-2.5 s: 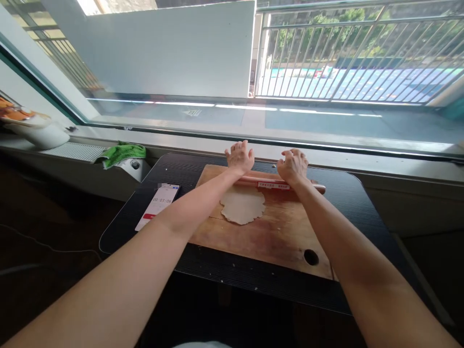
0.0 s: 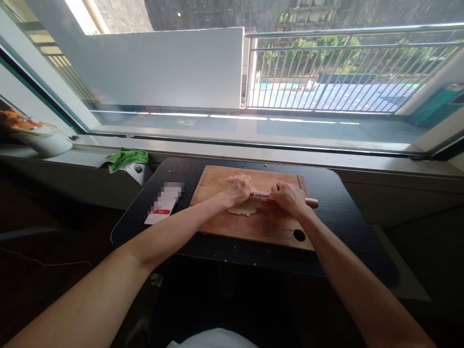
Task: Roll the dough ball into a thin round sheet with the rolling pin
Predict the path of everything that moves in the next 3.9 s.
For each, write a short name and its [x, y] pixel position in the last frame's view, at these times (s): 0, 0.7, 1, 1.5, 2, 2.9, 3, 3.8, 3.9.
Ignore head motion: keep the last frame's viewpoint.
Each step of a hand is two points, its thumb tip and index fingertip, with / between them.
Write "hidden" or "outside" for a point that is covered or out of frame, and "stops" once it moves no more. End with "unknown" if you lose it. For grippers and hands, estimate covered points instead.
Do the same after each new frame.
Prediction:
wooden rolling pin: [274, 198] [276, 205] [276, 191] [275, 193] [277, 198] [277, 197] [279, 197] [287, 182] [287, 184]
left hand: [251, 184]/[247, 186] [258, 186]/[257, 176] [258, 171]/[254, 162] [258, 176]/[256, 167] [259, 180]/[258, 172] [258, 179]/[257, 169] [258, 182]/[258, 171] [232, 189]/[222, 191] [233, 195]/[225, 196]
right hand: [274, 185]/[274, 191] [266, 186]/[263, 185] [273, 170]/[275, 165] [268, 174]/[271, 170] [269, 180]/[267, 178] [268, 179]/[270, 170] [269, 182]/[271, 170] [294, 175]/[294, 181] [295, 176]/[295, 181]

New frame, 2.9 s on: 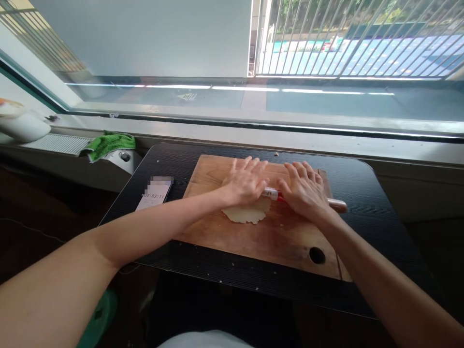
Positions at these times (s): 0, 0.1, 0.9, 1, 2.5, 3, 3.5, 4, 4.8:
wooden rolling pin: [290, 197] [292, 198] [304, 177] [304, 179] [303, 179] [305, 181] [286, 199] [286, 207] [285, 189]
flattened round of dough: [246, 208] [246, 208] [246, 198] [245, 199] [249, 201] [245, 204] stops
left hand: [266, 174]/[266, 159] [266, 179]/[267, 162] [233, 187]/[220, 188] [234, 194]/[223, 195] [248, 191]/[249, 187] [234, 183]/[239, 183] [262, 180]/[262, 171] [261, 178]/[262, 163] [262, 169]/[261, 154]
right hand: [280, 175]/[283, 161] [280, 178]/[285, 161] [315, 170]/[313, 175] [317, 171]/[315, 176] [317, 173]/[314, 177] [318, 173]/[313, 184] [282, 176]/[285, 169] [283, 181]/[283, 171] [282, 170]/[285, 167]

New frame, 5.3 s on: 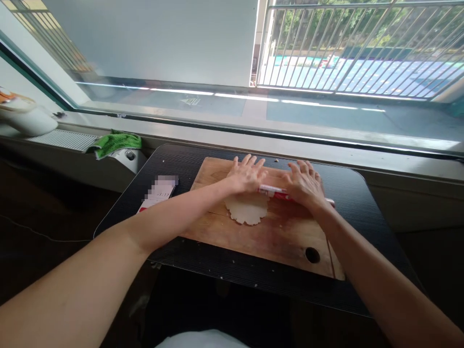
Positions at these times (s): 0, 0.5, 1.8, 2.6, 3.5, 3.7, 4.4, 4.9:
wooden rolling pin: [286, 195] [286, 197] [286, 187] [286, 190] [287, 193] [286, 185] [286, 200] [287, 196]
left hand: [266, 175]/[264, 163] [267, 176]/[265, 164] [265, 163]/[260, 153] [266, 170]/[265, 155] [263, 170]/[261, 158] [262, 163]/[260, 152] [266, 183]/[267, 170] [265, 178]/[264, 164]
right hand: [284, 175]/[288, 167] [284, 176]/[287, 169] [285, 165]/[290, 157] [283, 170]/[287, 163] [281, 171]/[282, 167] [282, 162]/[288, 159] [279, 179]/[280, 170] [276, 177]/[276, 166]

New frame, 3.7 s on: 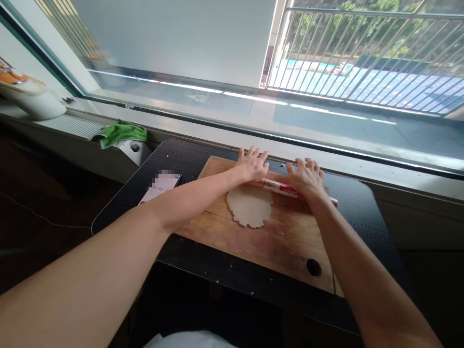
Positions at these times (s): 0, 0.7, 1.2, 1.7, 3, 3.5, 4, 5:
wooden rolling pin: [290, 190] [290, 206] [291, 202] [281, 191] [289, 205] [287, 213] [287, 210] [288, 204]
flattened round of dough: [249, 205] [249, 205] [249, 205] [249, 205] [230, 203] [224, 199] [226, 197] [232, 196]
left hand: [268, 166]/[267, 154] [270, 186]/[272, 173] [269, 181]/[270, 167] [231, 165]/[234, 170] [226, 204]/[229, 207] [225, 221]/[234, 213] stops
right hand: [289, 166]/[295, 164] [284, 183]/[285, 175] [281, 181]/[282, 170] [291, 178]/[288, 184] [304, 193]/[300, 201] [237, 177]/[243, 166] unknown

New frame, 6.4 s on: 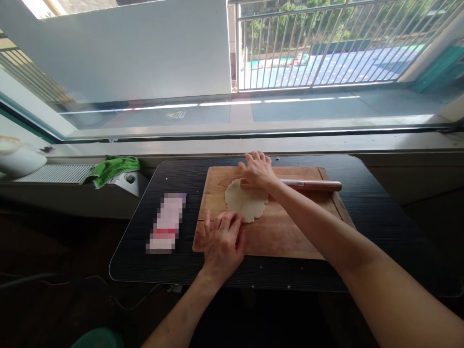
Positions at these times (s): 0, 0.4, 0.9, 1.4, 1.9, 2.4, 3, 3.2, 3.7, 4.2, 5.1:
wooden rolling pin: [291, 185] [291, 185] [292, 193] [293, 194] [289, 185] [292, 184] [294, 198] [290, 188] [293, 199] [294, 199] [289, 192]
left hand: [241, 229]/[245, 218] [225, 191]/[225, 190] [235, 183]/[234, 182] [234, 181]/[234, 185] [236, 183]/[234, 187] [234, 189]/[233, 192] [241, 183]/[236, 189] [236, 185]/[237, 189] [246, 184]/[239, 187] [243, 188]/[241, 189] [235, 188]/[234, 191]
right hand: [240, 168]/[243, 162] [252, 167]/[248, 158] [253, 173]/[247, 161] [251, 174]/[246, 164] [255, 169]/[254, 159] [258, 165]/[257, 158] [262, 179]/[258, 169] [264, 174]/[262, 163] [266, 189]/[264, 178] [257, 183]/[255, 175] [256, 185]/[256, 176]

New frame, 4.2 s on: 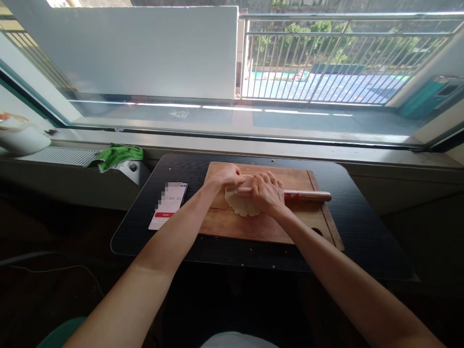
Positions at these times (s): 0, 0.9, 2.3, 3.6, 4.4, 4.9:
wooden rolling pin: [284, 194] [280, 188] [277, 183] [277, 188] [277, 185] [290, 192]
left hand: [240, 182]/[238, 182] [233, 181]/[232, 185] [237, 179]/[236, 184] [234, 185]/[234, 190] [231, 184]/[233, 189] [241, 181]/[241, 184]
right hand: [253, 178]/[252, 172] [252, 179]/[253, 173] [255, 180]/[256, 172] [245, 178]/[247, 168] [248, 177]/[248, 165] [271, 176]/[270, 176]

